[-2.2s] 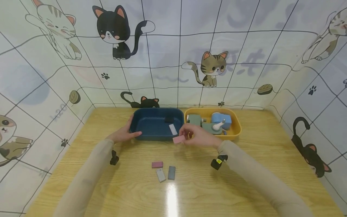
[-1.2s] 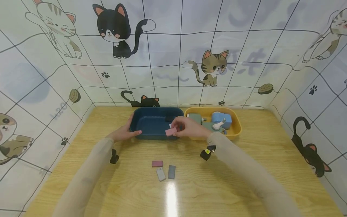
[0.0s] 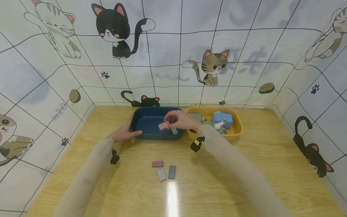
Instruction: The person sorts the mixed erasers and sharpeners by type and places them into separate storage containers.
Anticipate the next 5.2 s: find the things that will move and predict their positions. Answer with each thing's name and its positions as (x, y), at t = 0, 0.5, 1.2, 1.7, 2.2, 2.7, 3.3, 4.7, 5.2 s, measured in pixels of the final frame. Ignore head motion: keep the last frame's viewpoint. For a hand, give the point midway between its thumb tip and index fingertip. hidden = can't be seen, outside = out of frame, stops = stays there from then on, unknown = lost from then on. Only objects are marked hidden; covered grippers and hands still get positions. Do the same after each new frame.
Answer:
light pink eraser: (164, 125) (162, 121) (164, 116) (166, 126) stops
right hand: (168, 125) (166, 120) (166, 115) (167, 118) (167, 120) (165, 122) (169, 125) (168, 136) (168, 144)

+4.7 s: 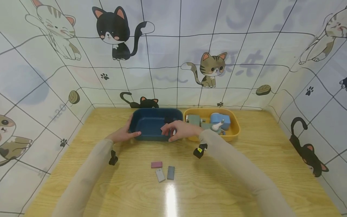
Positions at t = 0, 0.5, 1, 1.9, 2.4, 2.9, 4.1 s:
dark gray eraser: (171, 173) (171, 173) (171, 173) (171, 173) (170, 173) (171, 173) (171, 165)
right hand: (167, 137) (167, 145) (168, 152) (171, 168) (172, 175) (172, 175) (171, 167)

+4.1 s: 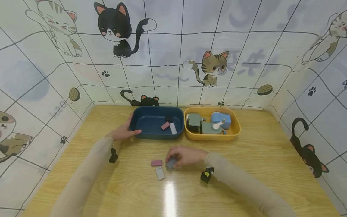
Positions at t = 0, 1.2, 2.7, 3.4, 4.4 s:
dark gray eraser: (171, 163) (168, 150) (159, 132) (160, 127) (165, 130)
right hand: (172, 165) (169, 153) (159, 134) (161, 128) (165, 126)

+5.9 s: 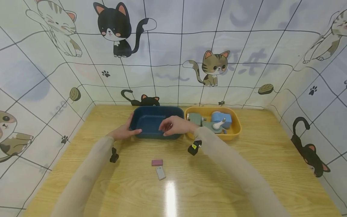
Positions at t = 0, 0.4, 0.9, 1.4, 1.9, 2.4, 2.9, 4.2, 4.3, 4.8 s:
right hand: (164, 133) (162, 138) (161, 145) (160, 152) (159, 158) (157, 160) (155, 164) (157, 165) (158, 165) (155, 166)

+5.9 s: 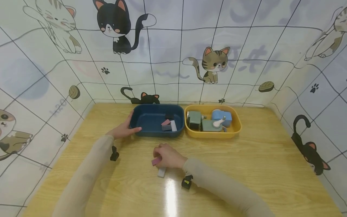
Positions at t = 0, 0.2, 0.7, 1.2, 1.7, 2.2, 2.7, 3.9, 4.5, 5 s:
magenta eraser: (156, 161) (156, 161) (156, 161) (157, 156) (160, 148) (162, 143) (162, 136) (159, 122) (157, 119) (158, 129)
right hand: (157, 163) (157, 163) (157, 164) (158, 159) (161, 150) (163, 144) (162, 138) (160, 124) (158, 120) (155, 123)

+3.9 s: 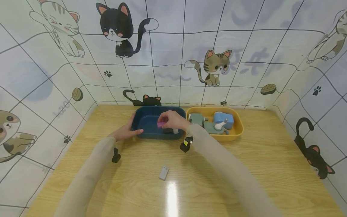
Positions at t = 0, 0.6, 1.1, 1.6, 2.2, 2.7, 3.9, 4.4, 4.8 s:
right hand: (162, 126) (160, 123) (156, 126) (159, 126) (158, 129) (158, 136) (161, 157) (163, 167) (163, 174)

